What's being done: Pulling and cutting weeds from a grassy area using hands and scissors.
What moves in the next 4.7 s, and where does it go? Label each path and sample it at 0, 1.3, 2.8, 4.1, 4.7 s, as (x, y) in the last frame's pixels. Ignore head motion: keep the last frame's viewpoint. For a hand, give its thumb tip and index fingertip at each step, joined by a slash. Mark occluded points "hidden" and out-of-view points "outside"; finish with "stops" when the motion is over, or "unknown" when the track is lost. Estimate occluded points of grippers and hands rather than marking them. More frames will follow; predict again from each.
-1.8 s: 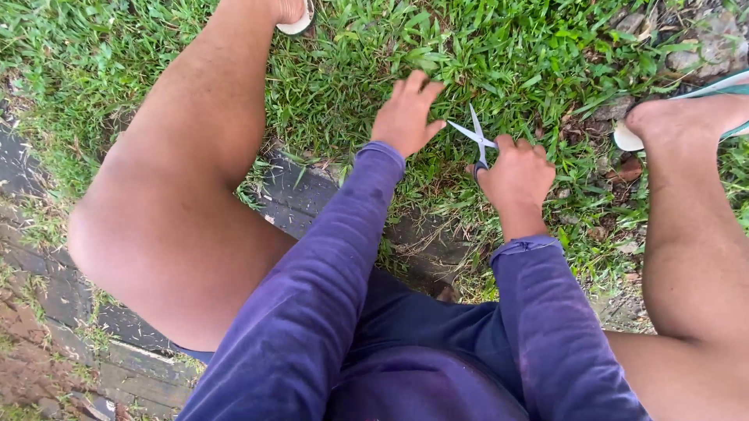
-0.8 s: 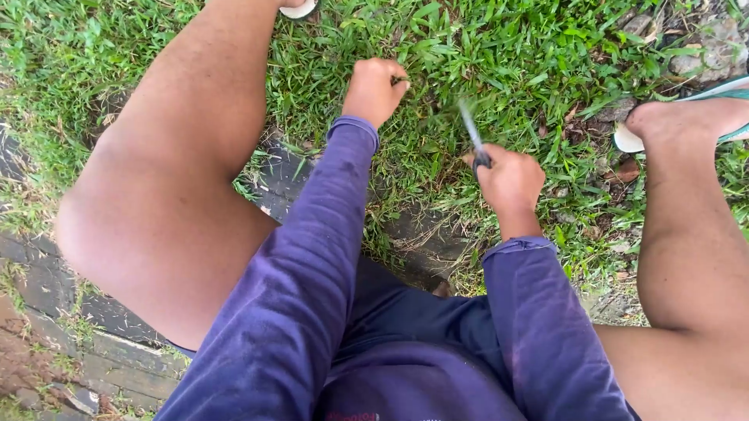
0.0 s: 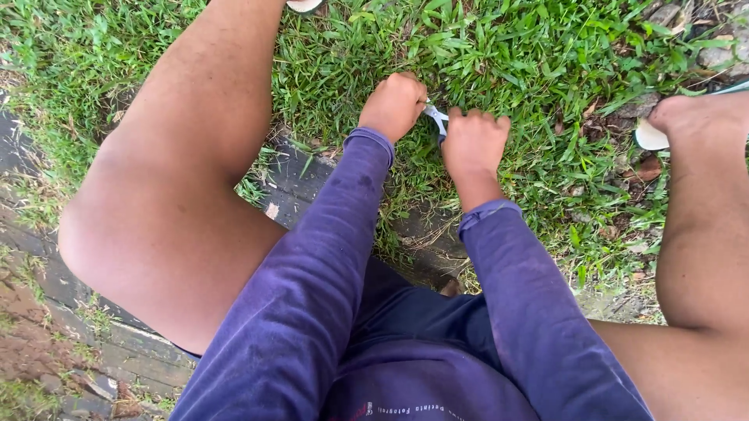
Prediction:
black-handled scissors: (439, 118) (533, 204) (504, 214) (537, 136) (558, 149)
left hand: (421, 107)/(420, 104) (478, 179)/(483, 174) (475, 193)/(476, 197) (527, 118)/(529, 117) (538, 117)/(539, 107)
right hand: (455, 132)/(459, 123) (555, 214)/(556, 207) (522, 232)/(521, 239) (534, 159)/(550, 154) (548, 177)/(586, 156)

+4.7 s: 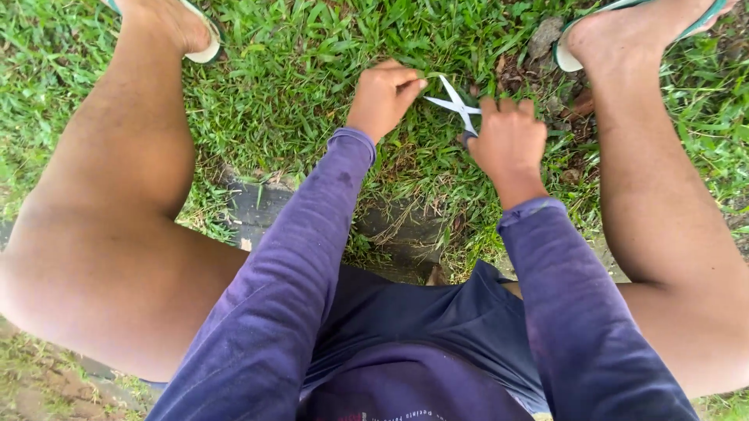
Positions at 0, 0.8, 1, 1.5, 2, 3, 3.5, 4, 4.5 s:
black-handled scissors: (462, 110) (480, 126) (445, 116) (458, 139) (445, 147) (530, 120) (551, 166) (546, 154) (547, 154)
left hand: (424, 86)/(423, 76) (412, 131)/(390, 120) (394, 117)/(392, 107) (381, 121)/(380, 119) (389, 152)/(357, 136) (332, 104)/(324, 126) (469, 135)/(495, 88) (525, 115)/(533, 119) (509, 113)/(509, 111)
right hand: (463, 139)/(491, 108) (492, 150)/(506, 122) (466, 129)/(472, 113) (477, 151)/(479, 154) (462, 166)/(468, 140) (502, 149)/(549, 122) (543, 190)/(562, 177) (561, 169)/(569, 156) (546, 179)/(567, 162)

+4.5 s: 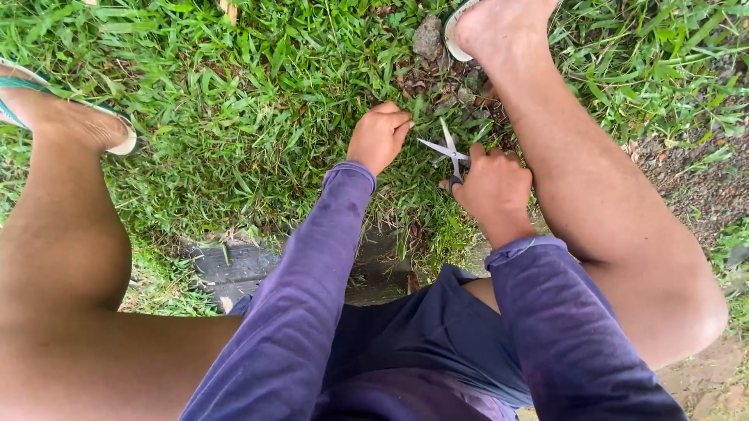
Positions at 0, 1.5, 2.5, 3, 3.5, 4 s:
black-handled scissors: (454, 156) (406, 104) (405, 152) (424, 146) (409, 151) (408, 163)
left hand: (410, 123)/(411, 122) (371, 94)/(383, 92) (375, 134)/(378, 127) (374, 126)/(373, 131) (346, 120)/(346, 125) (360, 151)/(363, 148)
right hand: (459, 180)/(476, 158) (427, 116)/(428, 115) (419, 171)/(421, 143) (433, 167)/(445, 148) (438, 163)/(435, 157) (428, 184)/(430, 154)

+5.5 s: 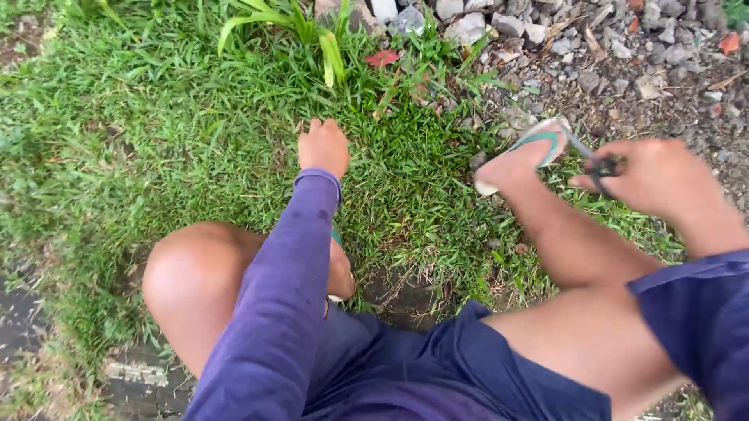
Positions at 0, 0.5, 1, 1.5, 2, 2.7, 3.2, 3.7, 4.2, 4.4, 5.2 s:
black-handled scissors: (592, 159) (502, 132) (426, 136) (413, 137) (409, 128) (450, 106) (421, 81) (413, 65) (451, 104) (500, 110) (472, 57)
left hand: (341, 147)/(331, 146) (375, 133)/(370, 112) (389, 143)/(390, 145) (391, 133)/(394, 134) (395, 120)/(397, 116) (432, 75)/(436, 46) (442, 33)/(441, 40) (440, 17)/(430, 27) (402, 90)/(399, 82) (453, 71)/(453, 46) (444, 61)/(442, 64)
right hand: (575, 181)/(593, 172) (516, 148)/(524, 135) (442, 150)/(439, 132) (427, 143)/(427, 144) (421, 135)/(422, 131) (445, 113)/(459, 114) (427, 83)/(434, 85) (406, 75)/(425, 71) (446, 112)/(456, 109) (489, 112)/(502, 113) (484, 65)/(490, 67)

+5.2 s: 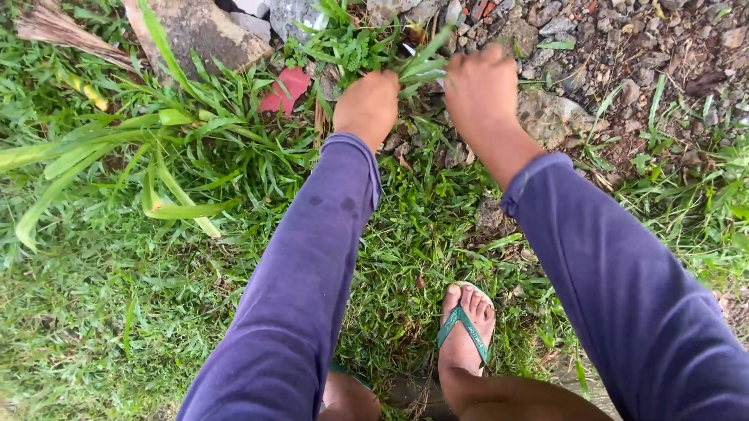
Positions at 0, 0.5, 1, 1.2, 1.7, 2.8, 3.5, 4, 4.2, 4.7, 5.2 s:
black-handled scissors: (438, 75) (439, 66) (440, 85) (461, 114) (399, 88) (590, 255) outside outside outside (548, 275) (557, 399)
bunch of long green weed leaves: (419, 66) (385, 59) (388, 68) (367, 75) (344, 61) hidden hidden hidden hidden hidden hidden
left hand: (391, 97)/(390, 99) (379, 96)/(377, 97) (389, 98)/(384, 111) (372, 104)/(369, 114) (355, 90)/(341, 90) (345, 338)/(359, 272) unknown
right hand: (466, 85)/(478, 85) (479, 77)/(489, 74) (473, 99)/(476, 113) (479, 132)/(494, 121) (429, 96)/(435, 92) (559, 286)/(583, 252) outside unknown

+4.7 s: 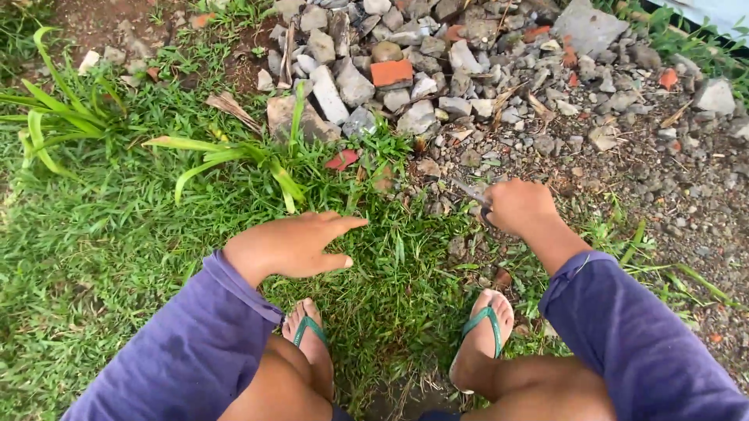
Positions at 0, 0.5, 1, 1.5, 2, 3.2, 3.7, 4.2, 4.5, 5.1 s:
black-handled scissors: (481, 199) (479, 199) (417, 195) (382, 202) (333, 251) (312, 165) (284, 156) (280, 166) (314, 211) (404, 236)
left hand: (348, 266)/(360, 225) (366, 263)/(371, 227) (418, 247)/(405, 194) (396, 246)/(387, 201) (353, 306)/(336, 246) (324, 189)/(316, 177) (292, 185)/(291, 168) (287, 195)/(285, 173) (329, 236)/(320, 216) (382, 241)/(381, 227)
right hand: (493, 220)/(500, 212) (466, 211)/(481, 203) (394, 214)/(423, 235) (479, 219)/(468, 214) (459, 277)/(450, 254) (415, 258)/(378, 217) (466, 263)/(456, 262) (579, 285)/(583, 241) (435, 246)/(425, 223) (414, 248)/(407, 238)

